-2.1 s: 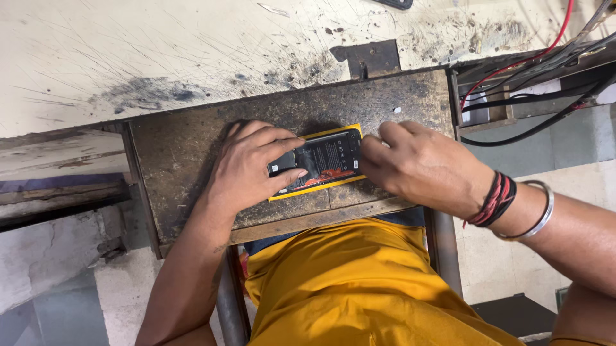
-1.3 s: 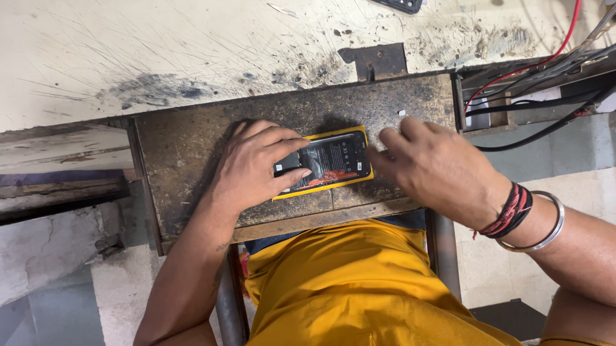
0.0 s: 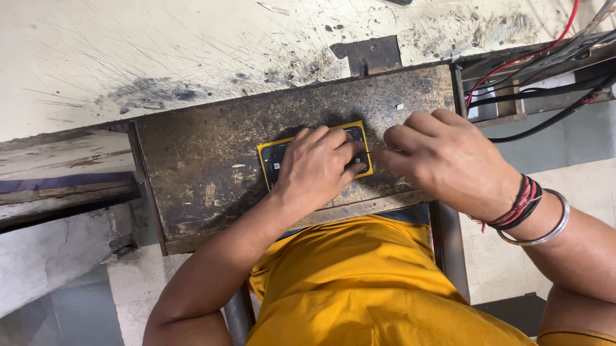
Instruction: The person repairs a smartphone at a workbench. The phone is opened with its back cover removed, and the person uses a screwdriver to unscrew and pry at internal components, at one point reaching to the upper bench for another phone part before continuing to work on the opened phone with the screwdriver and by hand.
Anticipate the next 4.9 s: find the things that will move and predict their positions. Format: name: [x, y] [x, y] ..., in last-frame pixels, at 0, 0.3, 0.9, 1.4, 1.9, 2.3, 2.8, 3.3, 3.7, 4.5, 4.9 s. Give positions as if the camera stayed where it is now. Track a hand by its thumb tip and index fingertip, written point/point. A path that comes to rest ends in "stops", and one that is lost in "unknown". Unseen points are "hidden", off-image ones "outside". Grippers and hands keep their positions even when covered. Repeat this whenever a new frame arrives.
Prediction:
metal precision screwdriver: [381, 150] [395, 149] [416, 150] [435, 132] [388, 137] [386, 136] [384, 137] [374, 144] hidden hidden [354, 130]
left hand: [362, 169]/[358, 150] [360, 160]/[357, 150] [325, 184]/[323, 127] [320, 190]/[313, 133] [320, 191]/[314, 135] [320, 192]/[314, 134] [318, 191]/[314, 135] [318, 191]/[313, 136] [309, 186]/[302, 132] [306, 185]/[301, 130] [310, 185]/[304, 124]
right hand: [412, 167]/[384, 154] [416, 158]/[400, 143] [426, 161]/[433, 149] [428, 130]/[435, 121] [384, 138]/[406, 114] [380, 136]/[400, 115] [377, 142]/[399, 119] [373, 150]/[379, 136] [356, 146]/[343, 146] [342, 148]/[334, 132] [357, 132]/[346, 114]

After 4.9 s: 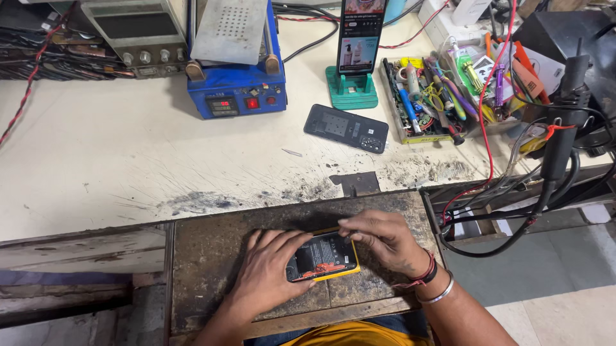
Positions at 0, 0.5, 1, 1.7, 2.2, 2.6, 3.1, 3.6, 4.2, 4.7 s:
metal precision screwdriver: [348, 237] [347, 241] [349, 240] [347, 244] [353, 231] [353, 231] [350, 247] [360, 234] [369, 226] [373, 233]
left hand: [311, 289]/[308, 232] [346, 261]/[343, 237] [342, 254]/[341, 241] [342, 252]/[339, 243] [345, 254]/[343, 241] [345, 255]/[340, 245] [343, 262]/[342, 247] [346, 260]/[343, 245] [345, 255]/[341, 247] [337, 253]/[340, 245]
right hand: [351, 239]/[342, 224] [353, 248]/[350, 234] [351, 245]/[348, 235] [352, 252]/[348, 244] [354, 236]/[347, 218] [357, 237]/[348, 219] [355, 249]/[355, 238] [356, 236]/[355, 212] [369, 231]/[375, 203] [368, 239]/[378, 215]

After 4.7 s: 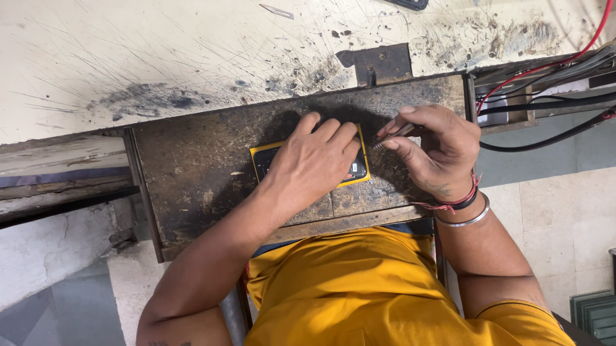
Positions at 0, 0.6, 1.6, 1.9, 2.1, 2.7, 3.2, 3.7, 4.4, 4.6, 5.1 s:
metal precision screwdriver: [393, 135] [389, 139] [390, 150] [385, 150] [382, 150] [373, 147] [388, 146] [387, 142] [380, 148] [379, 148] [361, 154]
left hand: [343, 156]/[347, 146] [348, 149]/[347, 140] [341, 125]/[331, 120] outside outside [329, 73]/[331, 52] [347, 176]/[348, 151] [355, 169]/[349, 152] [334, 152]/[344, 141] [328, 150]/[344, 140] [336, 151]/[346, 134]
right hand: [384, 142]/[402, 110] [374, 147]/[389, 122] [375, 175]/[372, 169] [375, 164]/[365, 148] [368, 171]/[362, 159] [375, 157]/[365, 138] [379, 165]/[374, 154] [393, 142]/[395, 118] [371, 151]/[379, 132] [370, 151]/[379, 134] [365, 183]/[363, 168]

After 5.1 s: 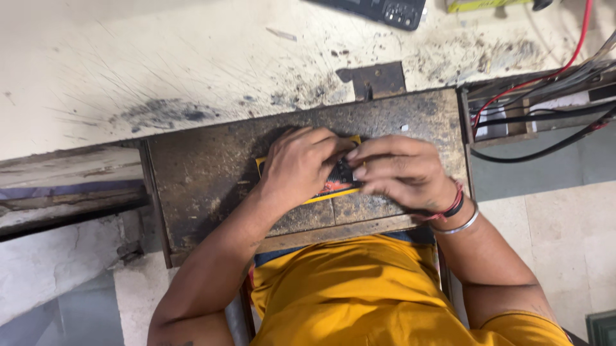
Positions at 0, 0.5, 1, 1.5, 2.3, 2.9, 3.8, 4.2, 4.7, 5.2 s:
metal precision screwdriver: [360, 163] [375, 159] [359, 159] [377, 163] [378, 164] [375, 156] [406, 128] [415, 115] [414, 122] [395, 153]
left hand: [337, 162]/[346, 145] [334, 156]/[347, 141] [322, 149]/[346, 133] [329, 140]/[341, 128] [337, 148]/[342, 136] [348, 180]/[350, 162] [346, 173]/[346, 168] outside [330, 100]/[329, 90] [318, 204]/[322, 149]
right hand: [365, 191]/[362, 176] [366, 187]/[363, 181] [369, 172]/[358, 166] [377, 191]/[374, 184] [373, 190]/[372, 178] [382, 158]/[383, 131] [422, 127]/[438, 98] [430, 110]/[446, 82] [423, 118]/[441, 87] [387, 158]/[396, 134]

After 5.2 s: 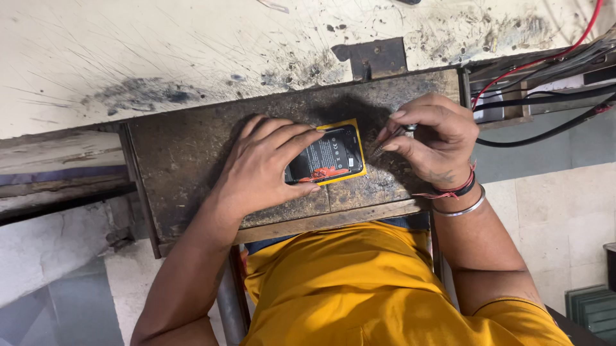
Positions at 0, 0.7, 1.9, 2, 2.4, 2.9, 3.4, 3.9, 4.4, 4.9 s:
metal precision screwdriver: [393, 137] [386, 145] [382, 162] [382, 162] [381, 160] [380, 158] [380, 156] [380, 154] [381, 151] [381, 147]
right hand: [385, 143]/[394, 117] [371, 156]/[378, 135] [385, 185]/[378, 186] [377, 176]/[367, 176] [375, 179]/[362, 172] [382, 186]/[374, 183] [381, 174]/[364, 168] [381, 182]/[374, 178] [381, 171]/[367, 163] [382, 149]/[372, 135]

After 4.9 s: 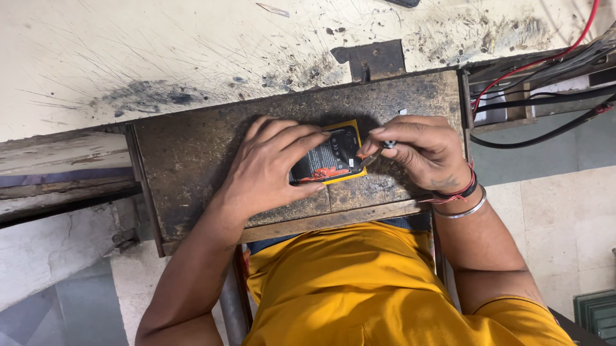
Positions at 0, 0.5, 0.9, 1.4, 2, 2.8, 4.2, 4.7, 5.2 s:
metal precision screwdriver: [381, 148] [405, 116] [401, 112] [414, 101] [410, 100] [384, 128] [389, 130] [401, 121] [395, 117]
left hand: [319, 188]/[322, 138] [347, 173]/[351, 173] [354, 177]/[352, 170] [356, 128]/[356, 118] outside [321, 161]/[322, 148] [344, 172]/[339, 153] [346, 136]/[343, 130] outside
right hand: [382, 150]/[372, 136] [413, 116]/[422, 88] [410, 110]/[416, 80] [428, 94]/[445, 59] [422, 96]/[436, 63] [377, 129]/[387, 107] [392, 127]/[405, 105] [407, 115]/[425, 94] [400, 112]/[415, 95]

